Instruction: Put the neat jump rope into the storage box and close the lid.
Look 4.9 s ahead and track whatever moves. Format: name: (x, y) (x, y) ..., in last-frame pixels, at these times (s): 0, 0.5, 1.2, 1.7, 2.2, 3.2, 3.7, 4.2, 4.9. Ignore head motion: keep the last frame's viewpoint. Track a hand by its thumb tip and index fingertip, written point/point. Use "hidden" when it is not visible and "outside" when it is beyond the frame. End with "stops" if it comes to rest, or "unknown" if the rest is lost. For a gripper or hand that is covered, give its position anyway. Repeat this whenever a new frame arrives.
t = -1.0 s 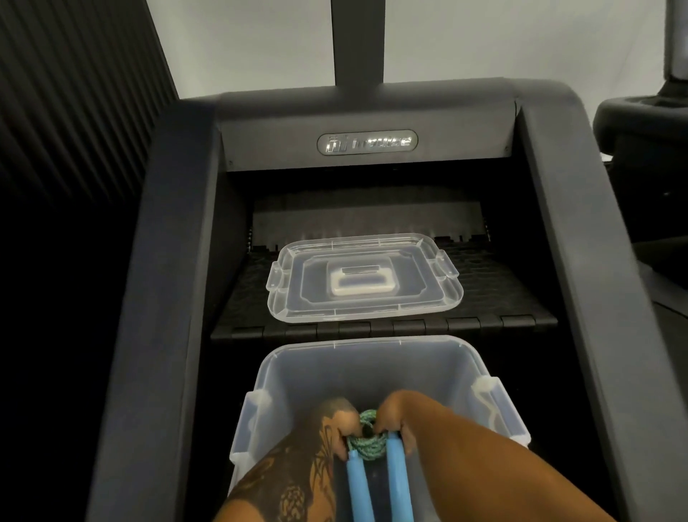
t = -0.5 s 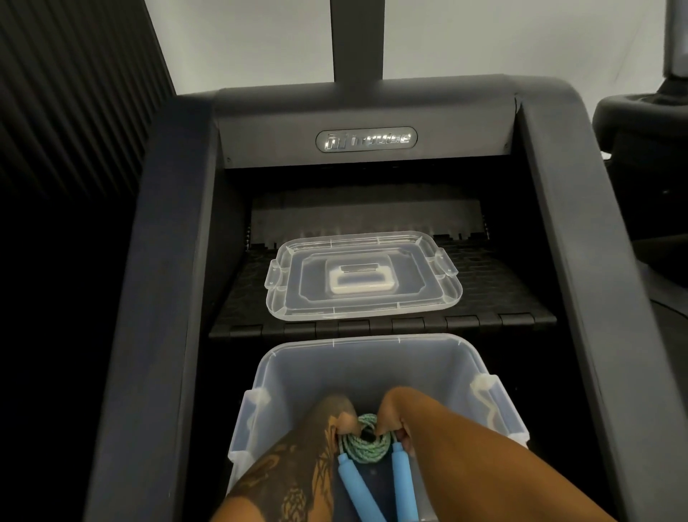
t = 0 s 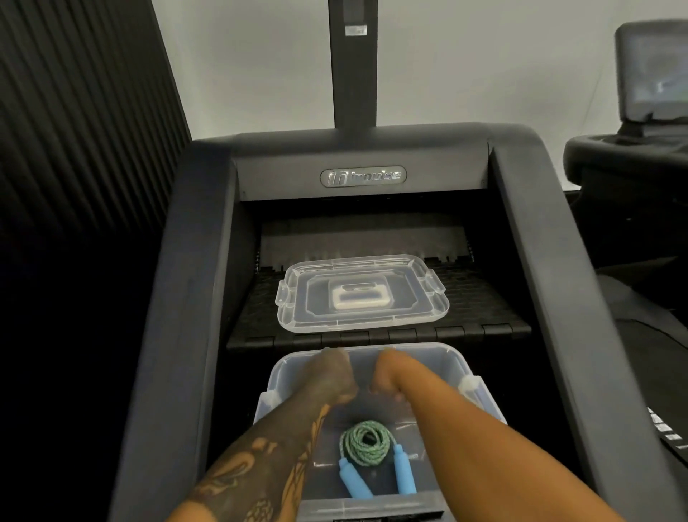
clear plastic lid with white handle: (360, 293) (360, 293) (360, 290) (360, 272) (359, 248) (377, 401) (378, 416) stops
left hand: (346, 385)/(340, 375) (346, 340)/(337, 309) (296, 290)/(281, 288) (278, 261)/(279, 273) (238, 243)/(266, 235) (265, 380)/(276, 383) (278, 395)/(289, 386) (285, 385)/(291, 400) (285, 391)/(276, 407)
right hand: (376, 388)/(386, 392) (386, 337)/(392, 311) (420, 286)/(435, 277) (441, 250)/(444, 262) (475, 211)/(448, 207) (470, 369)/(467, 357) (465, 386)/(467, 367) (462, 373)/(473, 357) (460, 372)/(472, 369)

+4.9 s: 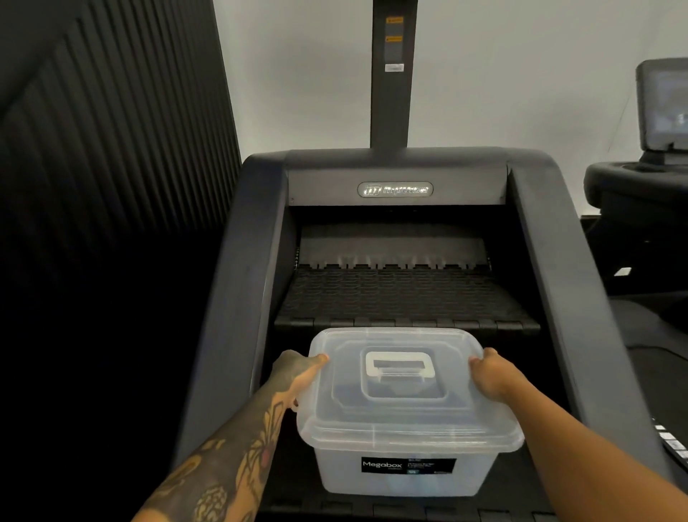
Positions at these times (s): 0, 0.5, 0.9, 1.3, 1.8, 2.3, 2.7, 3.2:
left hand: (327, 356)/(318, 370) (325, 355)/(315, 367) (324, 351)/(303, 345) (367, 362)/(342, 336) (366, 364)/(344, 336) (366, 364)/(343, 336) (365, 364)/(343, 336) (378, 372)/(356, 336)
right hand: (473, 355)/(484, 356) (473, 355)/(484, 357) (473, 357)/(488, 357) (463, 368)/(474, 401) (471, 362)/(494, 375) (476, 359)/(495, 372) (468, 352)/(482, 347) (412, 374)/(429, 335)

